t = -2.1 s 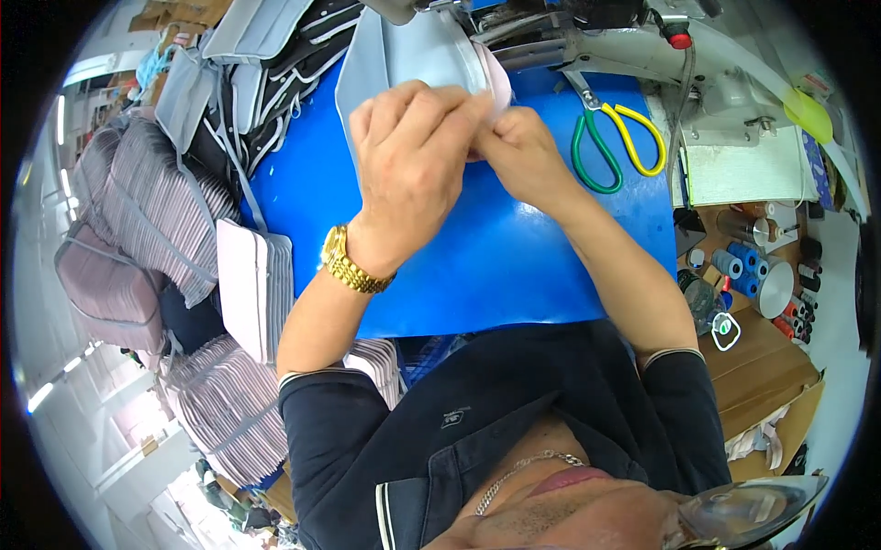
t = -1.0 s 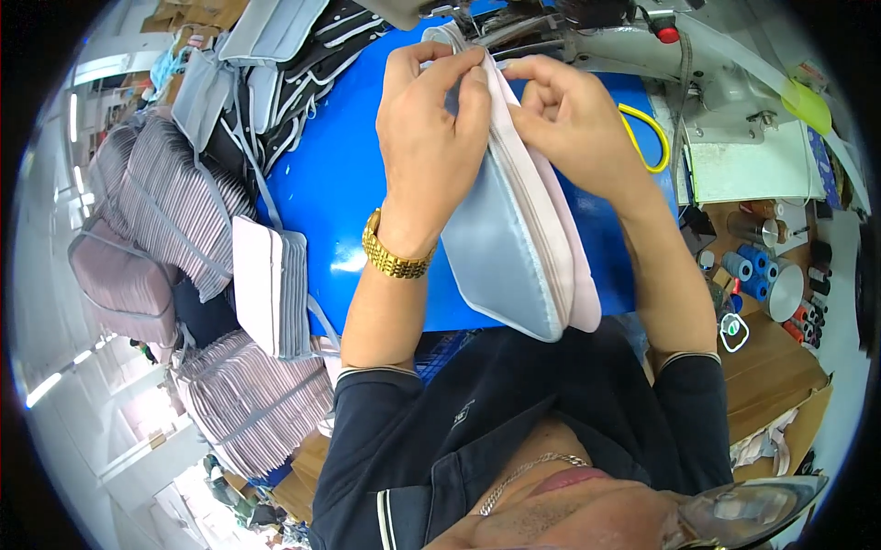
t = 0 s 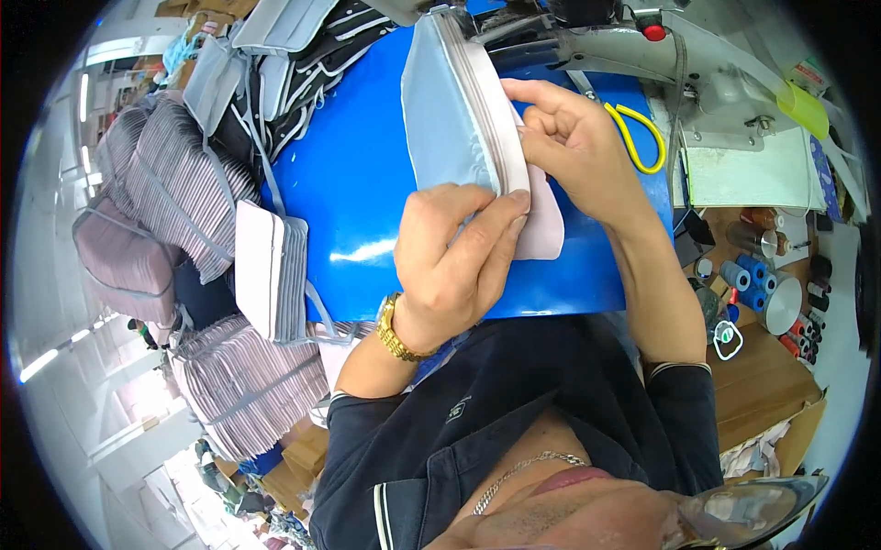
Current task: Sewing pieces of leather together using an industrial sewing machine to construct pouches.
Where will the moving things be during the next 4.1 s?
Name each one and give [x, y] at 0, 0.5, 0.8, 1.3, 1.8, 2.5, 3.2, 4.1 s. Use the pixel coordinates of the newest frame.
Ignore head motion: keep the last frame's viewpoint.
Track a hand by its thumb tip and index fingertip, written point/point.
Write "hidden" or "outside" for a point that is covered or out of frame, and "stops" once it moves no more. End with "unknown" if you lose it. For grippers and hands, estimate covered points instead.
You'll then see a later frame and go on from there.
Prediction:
gray and pink zippered pouch: [468, 131] [451, 77] [461, 76] [435, 68] [423, 59] [404, 54] [442, 134] [427, 81]
left hand: [512, 220]/[518, 196] [481, 123]/[486, 106] [477, 71]/[476, 60] [434, 102]/[420, 88] [436, 109]/[461, 78] [462, 86]/[480, 53] [525, 228]/[506, 170] [469, 119]/[470, 105]
right hand: [512, 136]/[495, 92] [491, 98]/[481, 71] [490, 86]/[483, 70] [467, 112]/[448, 93] [458, 102]/[466, 129] [464, 80]/[446, 119] [502, 214]/[525, 213] [487, 95]/[531, 111]

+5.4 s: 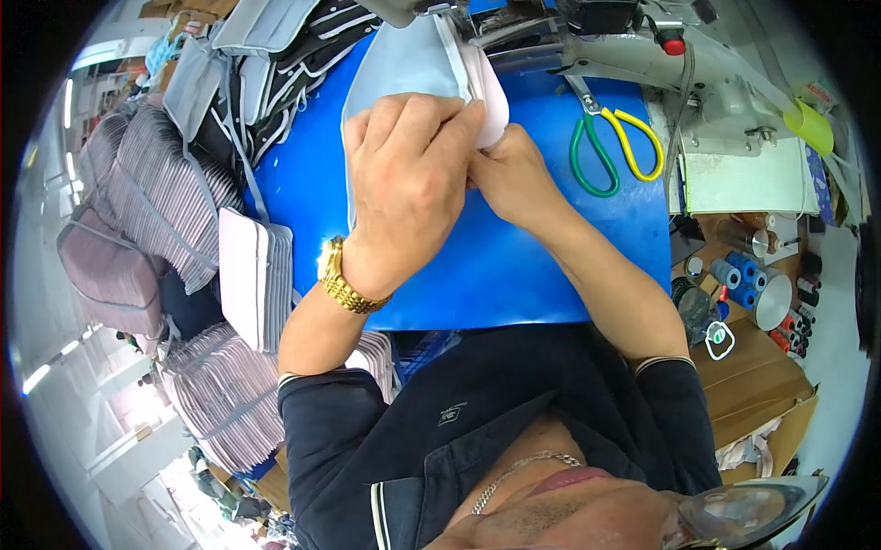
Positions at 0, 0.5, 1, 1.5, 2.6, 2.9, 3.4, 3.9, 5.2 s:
gray and pink zippered pouch: [413, 76] [360, 102] [362, 94] [482, 234] [486, 183] [492, 182] [476, 148] [464, 99] [405, 69]
left hand: [461, 142]/[477, 111] [471, 75]/[474, 58] [469, 74]/[465, 69] [472, 62]/[472, 46] [452, 65]/[451, 40] [462, 62]/[441, 46] [483, 106]/[470, 133] [450, 24]/[449, 51] [482, 65]/[473, 79]
right hand: [447, 139]/[444, 163] [438, 97]/[432, 110] [450, 83]/[430, 110] [479, 68]/[483, 107] [658, 54]/[653, 76] [549, 124]/[546, 100] [498, 105]/[491, 66] [638, 120]/[622, 72] unknown

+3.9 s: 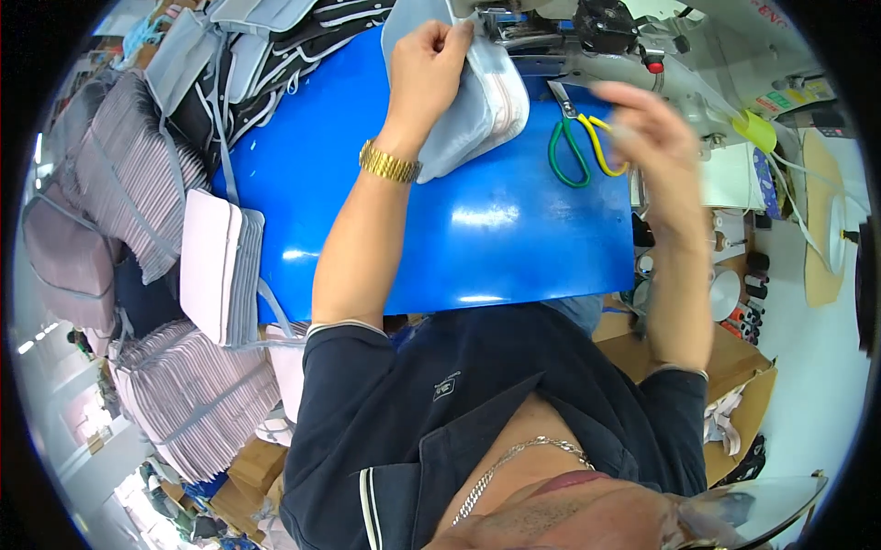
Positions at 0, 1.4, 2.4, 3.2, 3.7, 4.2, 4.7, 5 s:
gray and pink zippered pouch: [465, 96] [406, 64] outside hidden hidden hidden hidden hidden
pink zipper strip loop: hidden hidden hidden hidden [751, 443] [562, 226] [489, 183] [464, 171]
left hand: [469, 29]/[457, 52] [479, 70]/[467, 82] [388, 11]/[390, 5] [411, 128]/[404, 114] [446, 136]/[441, 116] [502, 276]/[512, 236] [337, 156]/[329, 142] [351, 187]/[332, 169]

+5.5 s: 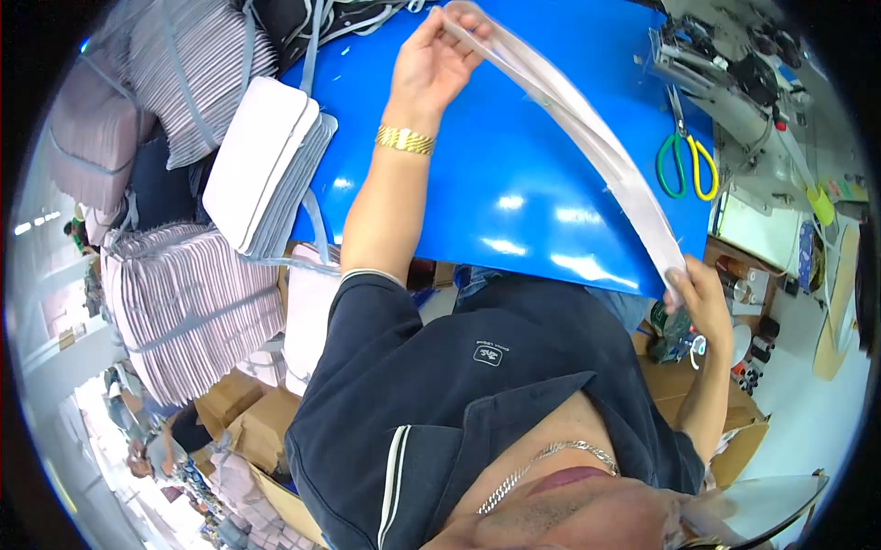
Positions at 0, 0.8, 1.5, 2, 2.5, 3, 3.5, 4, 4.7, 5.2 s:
pink zipper strip loop: [585, 131] [607, 104] [607, 137] [612, 146] [592, 104] [578, 108] [593, 87] [663, 98] [668, 93] [645, 125]
gray-lined pink leather panel: [256, 162] [243, 151] [551, 230] [551, 232] [530, 227] [469, 226] [509, 204] [617, 145] [629, 103] [641, 39]
left hand: [439, 11]/[458, 14] [269, 149]/[265, 137] [585, 176]/[579, 164] [587, 194]/[577, 177] [601, 199]/[594, 185] [513, 146]/[497, 141] [507, 124]/[507, 117] [625, 48]/[626, 48] [627, 11]/[643, 7] [594, 86]/[645, 82]
right hand: [672, 269]/[673, 274] [654, 212]/[648, 202] [603, 205]/[598, 181] [606, 228]/[601, 209] [617, 219]/[611, 211] [594, 191]/[590, 192] [596, 197]/[595, 198] [691, 171]/[678, 183] [676, 130]/[654, 129] [663, 85]/[641, 75]

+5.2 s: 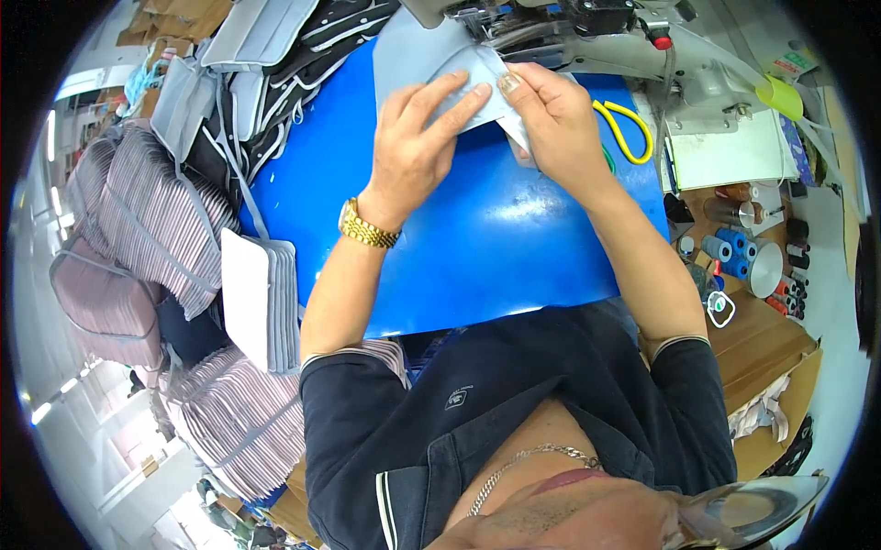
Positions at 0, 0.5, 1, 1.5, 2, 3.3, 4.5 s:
pink zipper strip loop: [518, 135] [502, 104] [475, 191] [512, 78] [516, 86] [506, 112] [510, 82]
gray-lined pink leather panel: [434, 69] [395, 77] [429, 173] [455, 155] [397, 95] [458, 173] [406, 88]
left hand: [452, 124]/[489, 92] [432, 80]/[483, 57] [491, 84]/[488, 64] [485, 234]/[522, 210] [436, 144]/[499, 123] [529, 287]/[530, 235] [440, 145]/[505, 123]
right hand: [509, 81]/[487, 83] [499, 79]/[487, 70] [499, 76]/[496, 69] [510, 91]/[492, 71] [504, 85]/[484, 72] [492, 90]/[471, 77] [496, 84]/[476, 69]

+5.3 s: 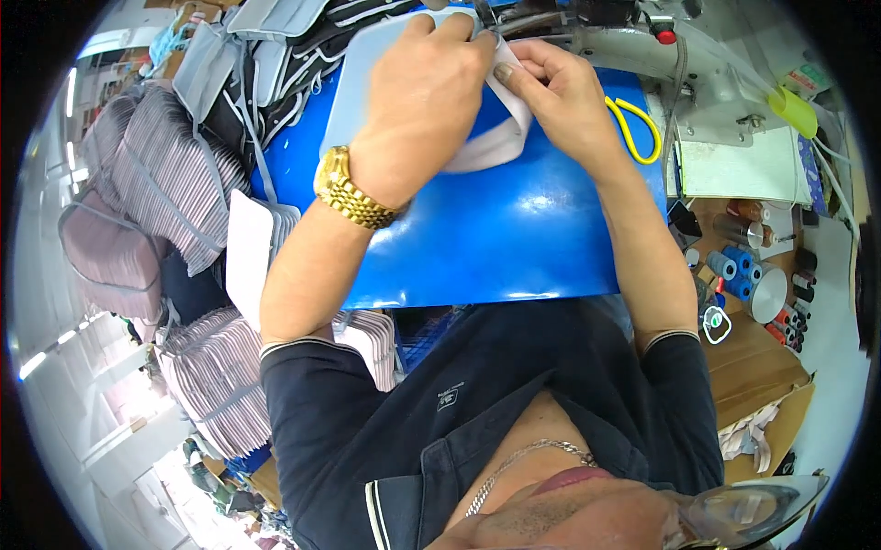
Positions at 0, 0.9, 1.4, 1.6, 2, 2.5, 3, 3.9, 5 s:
pink zipper strip loop: [501, 135] [540, 150] [542, 182] [513, 234] [545, 200] [496, 176] [470, 115] [511, 71] hidden
gray-lined pink leather panel: [379, 82] [459, 133] [465, 133] [479, 130] [458, 127] [447, 75] [427, 42] [486, 202] [467, 137]
left hand: [467, 64]/[486, 45] [454, 211]/[473, 186] [444, 215]/[494, 183] [462, 215]/[511, 191] [454, 226]/[505, 208] [442, 141]/[501, 123] [419, 78]/[478, 58] [501, 77]/[493, 53] [414, 190]/[417, 175]
right hand: [497, 73]/[492, 58] [544, 170]/[537, 130] [543, 190]/[524, 135] [513, 207]/[520, 148] [543, 228]/[527, 219] [532, 153]/[520, 160] [505, 82]/[511, 98] [511, 177]/[530, 202] [567, 105]/[567, 99]

